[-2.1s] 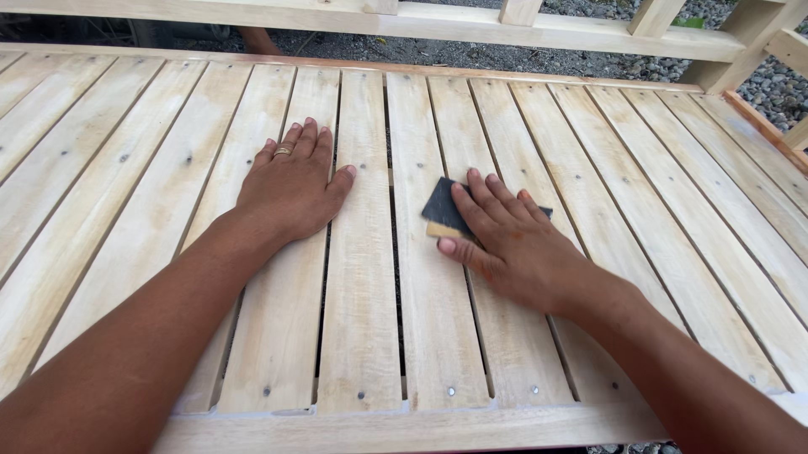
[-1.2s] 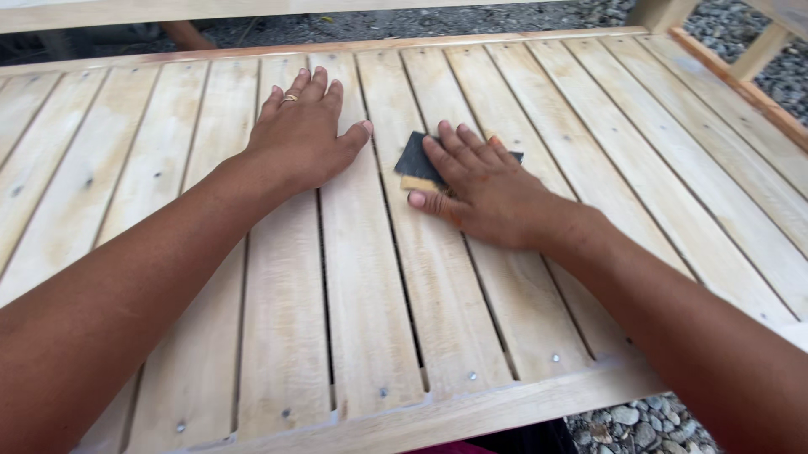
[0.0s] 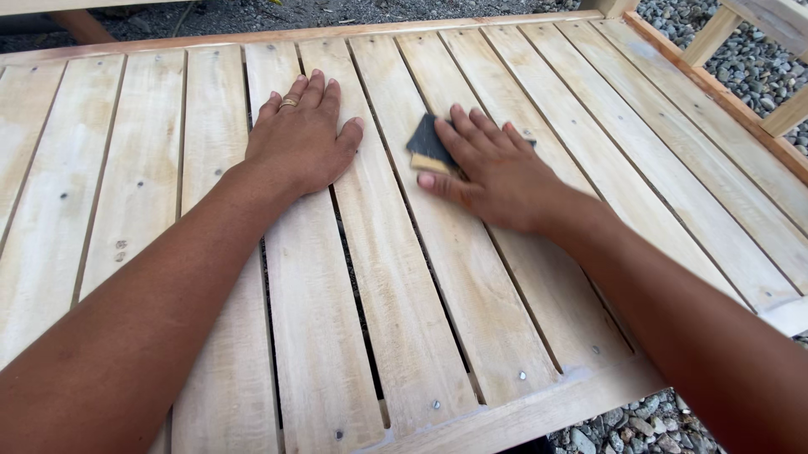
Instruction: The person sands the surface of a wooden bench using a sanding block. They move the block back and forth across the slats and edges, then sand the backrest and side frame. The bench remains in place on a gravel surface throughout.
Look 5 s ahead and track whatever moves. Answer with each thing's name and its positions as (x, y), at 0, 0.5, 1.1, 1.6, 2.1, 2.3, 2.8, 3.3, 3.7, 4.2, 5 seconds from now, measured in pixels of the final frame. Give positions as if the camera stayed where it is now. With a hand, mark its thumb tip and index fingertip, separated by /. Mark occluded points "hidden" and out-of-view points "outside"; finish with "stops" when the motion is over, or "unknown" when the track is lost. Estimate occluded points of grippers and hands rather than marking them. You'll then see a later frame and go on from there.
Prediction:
black folded sandpaper block: (454, 145) (427, 72) (457, 90) (466, 103) (471, 85) (465, 63) (559, 206) (524, 71) (468, 172) (327, 128) (68, 242)
left hand: (355, 126)/(331, 84) (345, 117)/(322, 79) (359, 123)/(334, 84) (356, 120)/(332, 81) (353, 126)/(328, 88) (352, 127)/(328, 90) (349, 131)/(326, 93) (354, 128)/(333, 89) (348, 124)/(327, 88) (283, 96)/(274, 73) outside
right hand: (425, 181)/(444, 122) (389, 90)/(418, 50) (425, 105)/(448, 65) (437, 132)/(457, 84) (444, 106)/(459, 67) (431, 77)/(456, 43) (540, 243)/(539, 175) (491, 83)/(512, 53) (447, 218)/(445, 148) (280, 179)/(297, 109) (34, 327)/(31, 227)

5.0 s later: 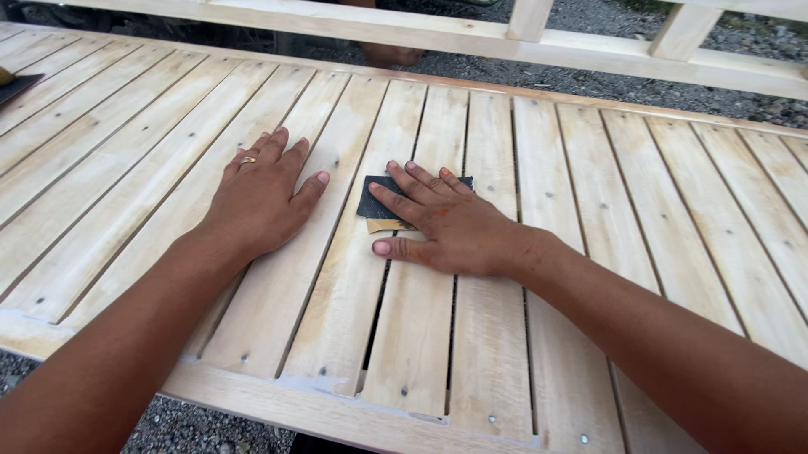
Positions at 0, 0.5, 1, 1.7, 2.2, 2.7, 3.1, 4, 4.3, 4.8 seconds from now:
black folded sandpaper block: (407, 202) (307, 208) (308, 161) (321, 149) (329, 169) (284, 265) (288, 171) (130, 269) (115, 232) (209, 211)
left hand: (321, 178)/(300, 144) (212, 205)/(193, 173) (204, 211)/(184, 178) (208, 212)/(189, 178) (214, 220)/(197, 189) (219, 206)/(206, 180) (199, 210)/(189, 189) outside outside/(26, 224) (31, 217)/(52, 230)
right hand: (381, 248)/(380, 184) (285, 256)/(283, 195) (268, 192)/(283, 146) (283, 173)/(298, 131) (302, 194)/(308, 155) (259, 333)/(255, 251) (250, 204)/(262, 163) (79, 326)/(81, 259) (73, 282)/(77, 230) (185, 244)/(181, 204)

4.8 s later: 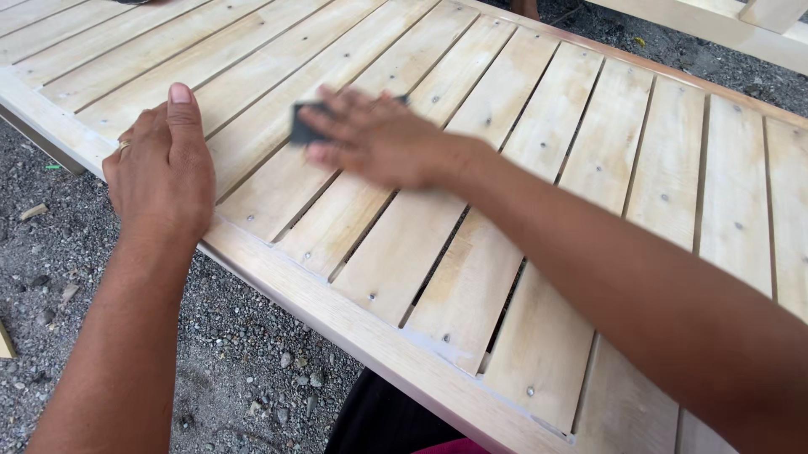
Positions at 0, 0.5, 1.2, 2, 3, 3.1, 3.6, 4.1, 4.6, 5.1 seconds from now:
black folded sandpaper block: (336, 124) (239, 143) (337, 63) (280, 75) (228, 170) (204, 152) (195, 164) (169, 118) (241, 193) (219, 140)
left hand: (177, 88)/(182, 107) (132, 85)/(115, 80) (178, 147)/(124, 143) (169, 148)/(131, 149) (18, 149)/(56, 107) (18, 154)/(54, 109) (54, 138)/(75, 113) (46, 132)/(63, 105) (50, 149)/(82, 113) (88, 120)/(93, 114)
right hand: (312, 154)/(305, 109) (190, 198)/(173, 142) (313, 77)/(307, 50) (248, 110)/(252, 58) (219, 222)/(188, 165) (190, 207)/(160, 149) (179, 226)/(151, 168) (125, 165)/(117, 109) (224, 250)/(203, 192) (191, 186)/(177, 128)

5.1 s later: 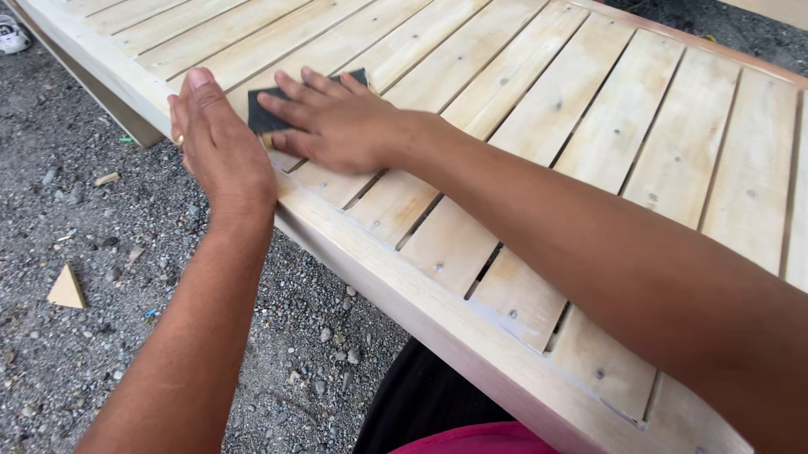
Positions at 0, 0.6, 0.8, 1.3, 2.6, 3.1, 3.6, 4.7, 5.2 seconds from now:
black folded sandpaper block: (298, 106) (288, 104) (289, 111) (291, 128) (247, 211) (236, 199) (221, 176) (235, 179) (295, 230)
left hand: (198, 76)/(196, 75) (191, 81)/(208, 79) (190, 89)/(201, 79) (285, 138)/(241, 101) (292, 228)/(241, 226) (243, 209)/(228, 207) (230, 194)/(206, 175) (273, 213)/(231, 191) (328, 237)/(270, 216)
right hand: (272, 143)/(263, 93) (260, 145)/(249, 99) (264, 159)/(252, 109) (307, 128)/(281, 88) (302, 147)/(274, 99) (310, 152)/(285, 104) (308, 152)/(284, 107) (308, 148)/(291, 110) (312, 142)/(297, 109)

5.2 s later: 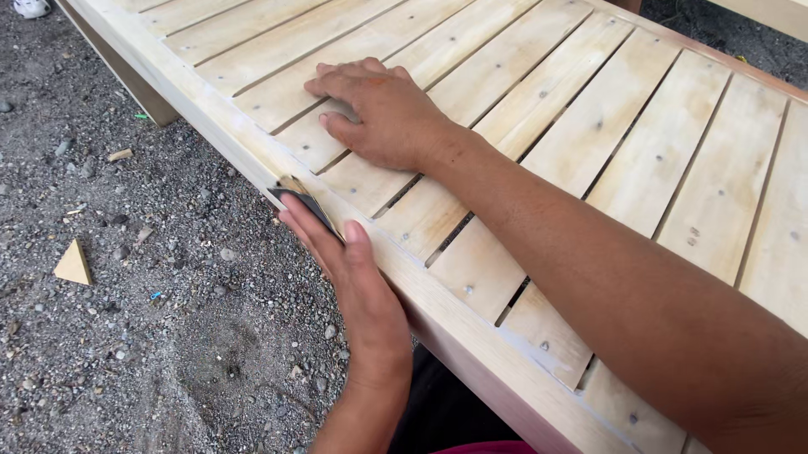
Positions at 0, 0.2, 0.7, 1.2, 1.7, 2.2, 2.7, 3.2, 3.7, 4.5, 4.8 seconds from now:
black folded sandpaper block: (303, 208) (218, 121) (287, 125) (302, 133) (261, 90) (302, 117) (365, 55) (352, 67) (365, 75) (433, 71) (454, 108)
left hand: (336, 218)/(278, 192) (241, 123)/(197, 110) (310, 143)/(297, 116) (343, 160)/(319, 111) (296, 104)/(279, 63) (275, 80)/(245, 16) (257, 99)/(196, 62) (252, 98)/(209, 85) (280, 104)/(241, 82) (322, 98)/(302, 75) (329, 102)/(307, 72)
right hand: (326, 120)/(313, 85) (327, 121)/(314, 85) (335, 113)/(310, 84) (348, 90)/(313, 56) (341, 86)/(318, 56) (308, 114)/(262, 46) (323, 99)/(324, 56) (318, 113)/(321, 69) (349, 125)/(341, 83) (374, 99)/(385, 57) (416, 142)/(413, 88)

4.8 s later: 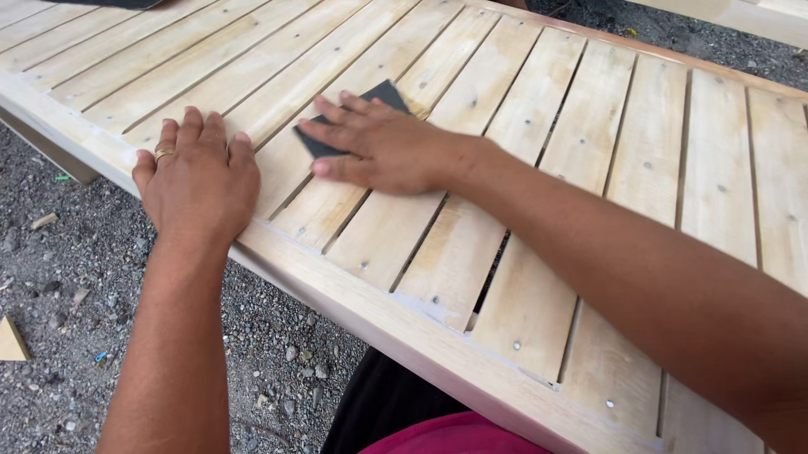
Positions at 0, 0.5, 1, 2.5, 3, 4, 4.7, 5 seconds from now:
black folded sandpaper block: (355, 121) (425, 104) (523, 86) (790, 186) (786, 163) (732, 208) (755, 156) (756, 235)
left hand: (235, 138)/(211, 115) (296, 133)/(265, 98) (400, 131)/(368, 92) (657, 171)/(653, 124) (664, 166)/(657, 118) (647, 166)/(651, 121) (652, 158)/(657, 113) (655, 163)/(658, 115)
right hand: (324, 159)/(316, 110) (388, 144)/(380, 100) (463, 112)/(471, 71) (708, 196)/(719, 147) (717, 153)/(730, 119) (667, 199)/(682, 155) (690, 144)/(707, 109) (676, 229)/(699, 178)

